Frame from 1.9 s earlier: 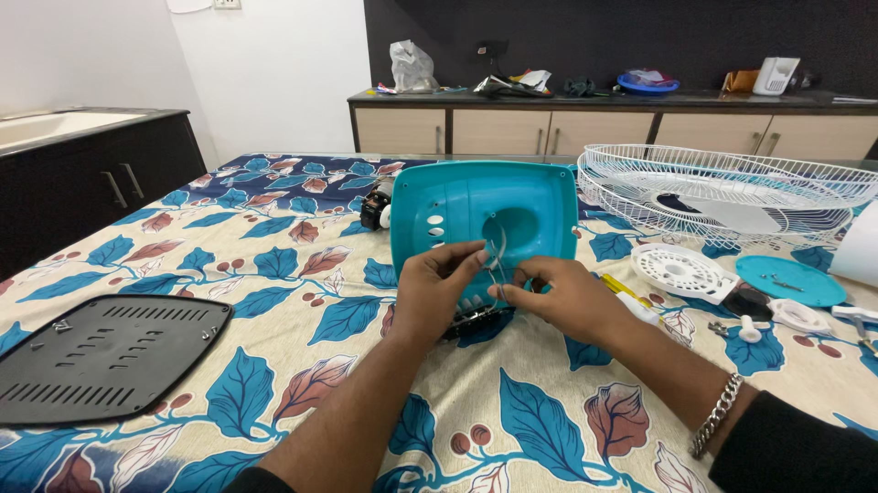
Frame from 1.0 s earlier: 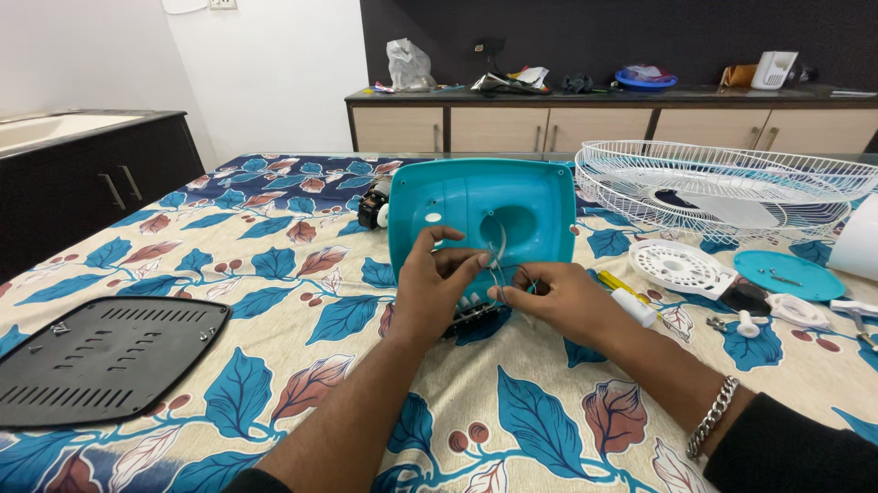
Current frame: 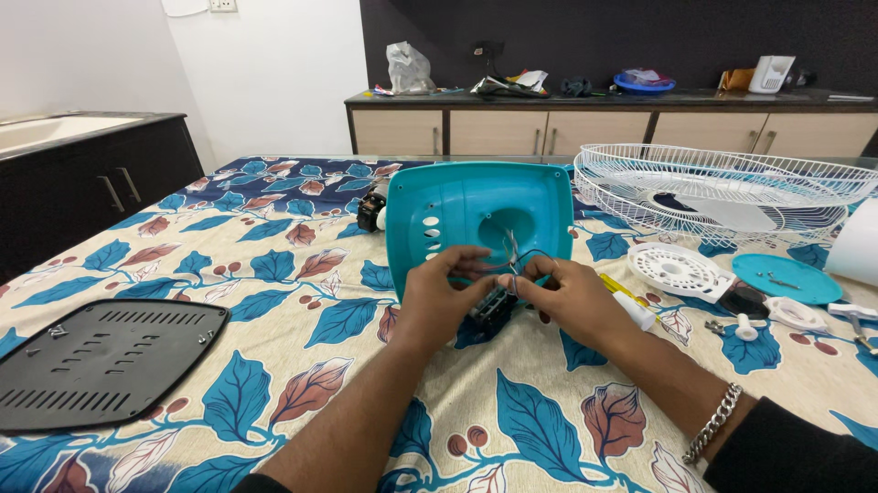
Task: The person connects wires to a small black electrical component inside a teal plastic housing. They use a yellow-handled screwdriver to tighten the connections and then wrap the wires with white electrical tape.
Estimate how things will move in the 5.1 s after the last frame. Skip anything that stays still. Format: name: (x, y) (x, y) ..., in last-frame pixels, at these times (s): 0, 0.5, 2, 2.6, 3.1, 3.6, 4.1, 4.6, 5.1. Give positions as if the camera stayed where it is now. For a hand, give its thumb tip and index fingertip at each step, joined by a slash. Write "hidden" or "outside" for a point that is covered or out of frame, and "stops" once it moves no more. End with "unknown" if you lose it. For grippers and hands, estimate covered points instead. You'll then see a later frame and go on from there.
short grey wire piece: (524, 257) (551, 245) (522, 267) (516, 278) (509, 282) (504, 287) (546, 237) (555, 240) (562, 250)
left hand: (496, 279)/(488, 252) (491, 273)/(490, 266) (485, 272)/(458, 236) (486, 274)/(454, 233) (486, 273)/(450, 234) (484, 267)/(442, 229) (483, 272)/(451, 232) (521, 299)/(517, 272) (499, 267)/(489, 264)
right hand: (505, 283)/(525, 295) (525, 281)/(549, 242) (498, 296)/(521, 257) (493, 315)/(517, 275) (496, 299)/(522, 303) (496, 302)/(521, 314) (532, 247)/(539, 281) (543, 234)/(530, 261) (553, 231)/(542, 258)

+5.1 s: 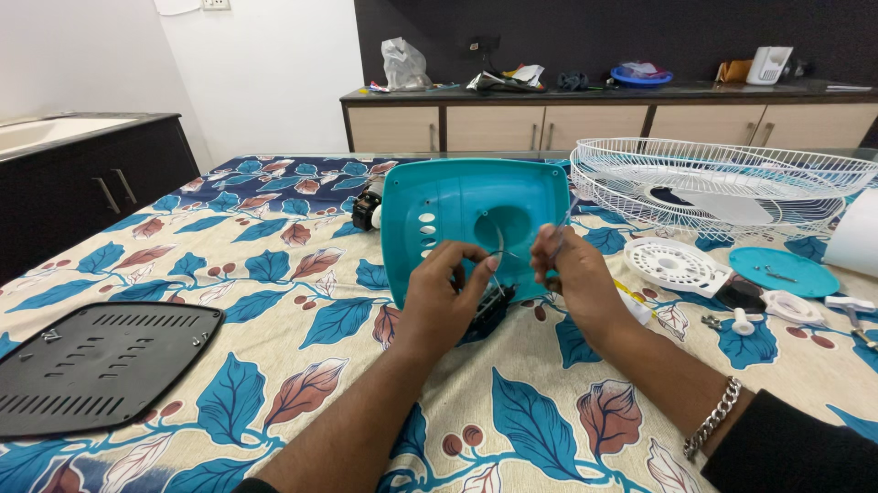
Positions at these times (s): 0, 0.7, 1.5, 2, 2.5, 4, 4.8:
black push-button switch assembly: (490, 310) (486, 304) (488, 316) (490, 314) (488, 315) (463, 256) (466, 258)
short grey wire piece: (557, 246) (538, 232) (754, 320) (734, 348) (720, 353) stops
left hand: (494, 264)/(483, 261) (482, 258)/(479, 265) (511, 299)/(484, 259) (504, 295)/(476, 256) (487, 282)/(461, 245) (468, 257)/(426, 222) (471, 261)/(437, 228)
right hand: (548, 227)/(537, 254) (521, 244)/(540, 279) (721, 345)/(756, 320) (730, 370)/(747, 352) (723, 345)/(728, 333) (499, 264)/(494, 256) (500, 274)/(497, 263)

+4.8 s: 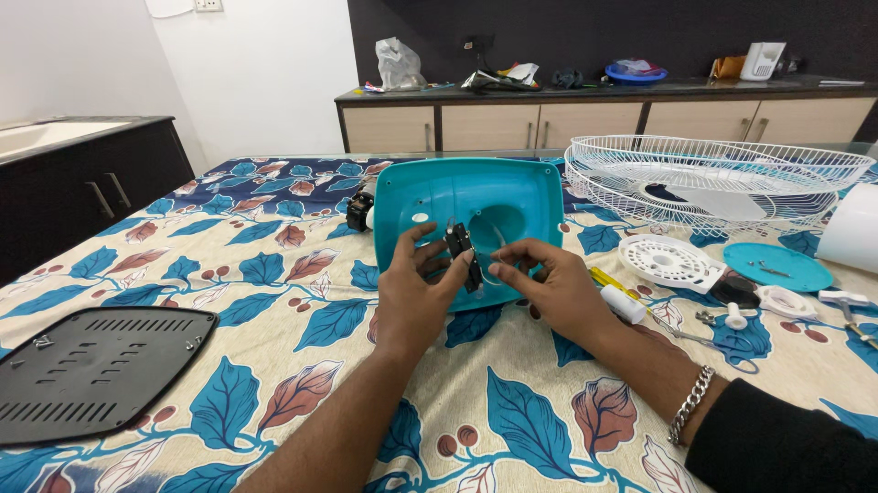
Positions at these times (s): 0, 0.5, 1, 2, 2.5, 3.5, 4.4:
right hand: (496, 272)/(494, 261) (494, 272)/(495, 265) (495, 272)/(496, 264) (497, 274)/(496, 266) (498, 275)/(501, 260) (504, 263)/(526, 245) (503, 262)/(531, 243)

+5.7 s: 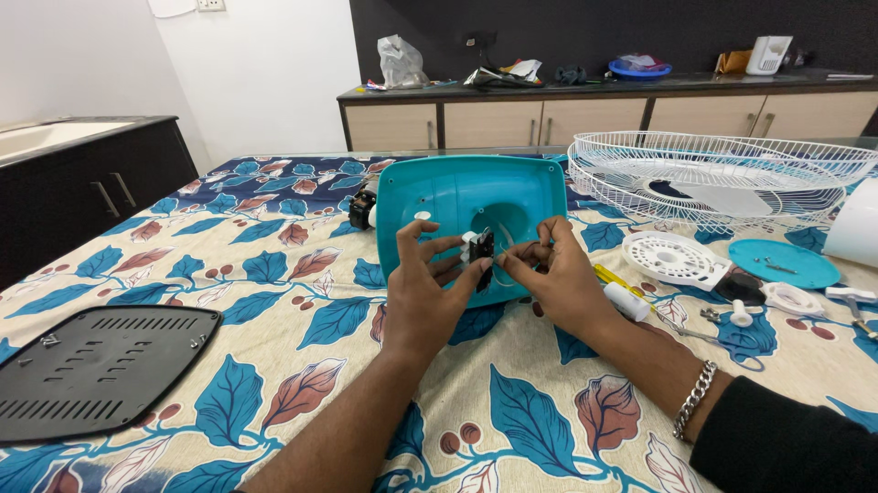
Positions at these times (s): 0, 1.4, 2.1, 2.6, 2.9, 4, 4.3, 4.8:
right hand: (504, 259)/(537, 244) (504, 260)/(543, 249) (499, 264)/(539, 256) (500, 261)/(533, 244) (500, 261)/(531, 243) (500, 271)/(506, 234) (502, 271)/(501, 257) (504, 262)/(518, 246)

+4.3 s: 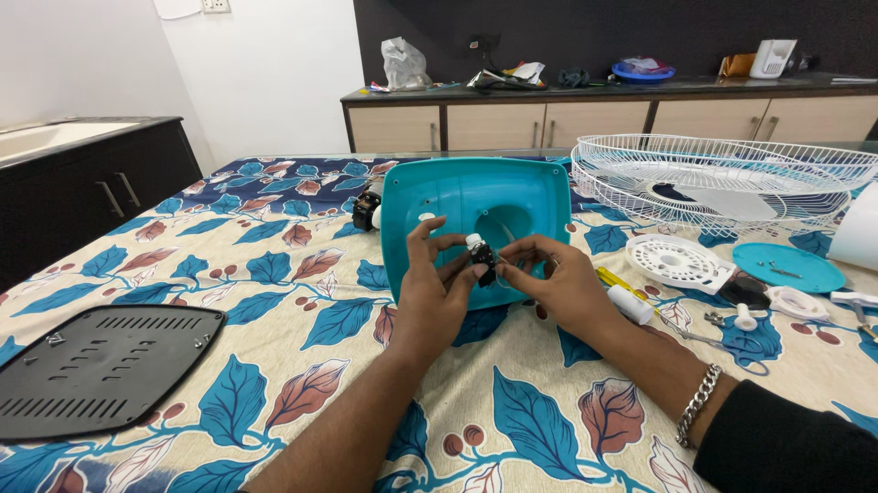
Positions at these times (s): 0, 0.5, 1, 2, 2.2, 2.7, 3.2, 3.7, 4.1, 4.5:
black push-button switch assembly: (481, 257) (483, 261) (482, 260) (484, 262) (484, 261) (484, 263) (481, 262) (471, 266) (477, 297) (480, 306)
left hand: (477, 268)/(441, 219) (482, 267)/(437, 225) (480, 269)/(441, 218) (484, 273)/(475, 240) (482, 274)/(474, 239) (480, 269)/(476, 231) (480, 263)/(466, 237) (478, 280)/(465, 247) (484, 301)/(470, 271) (486, 271)/(480, 271)
right hand: (503, 273)/(503, 259) (506, 264)/(520, 248) (507, 266)/(535, 253) (506, 265)/(534, 249) (506, 263)/(534, 250) (503, 260)/(516, 251) (511, 254)/(503, 248) (507, 258)/(507, 250) (501, 272)/(498, 265) (503, 273)/(498, 265)

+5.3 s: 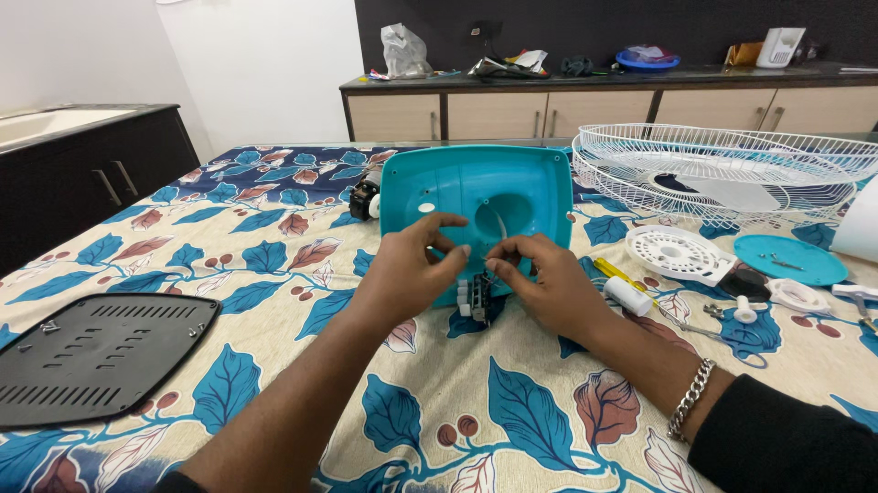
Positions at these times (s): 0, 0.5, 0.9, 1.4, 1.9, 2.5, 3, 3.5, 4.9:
left hand: (467, 248)/(463, 227) (481, 252)/(487, 280) (481, 269)/(472, 267) (489, 262)/(483, 284) (459, 215)/(465, 272) (483, 262)/(473, 257) (489, 250)/(491, 279) (482, 251)/(465, 268) (485, 259)/(486, 282)

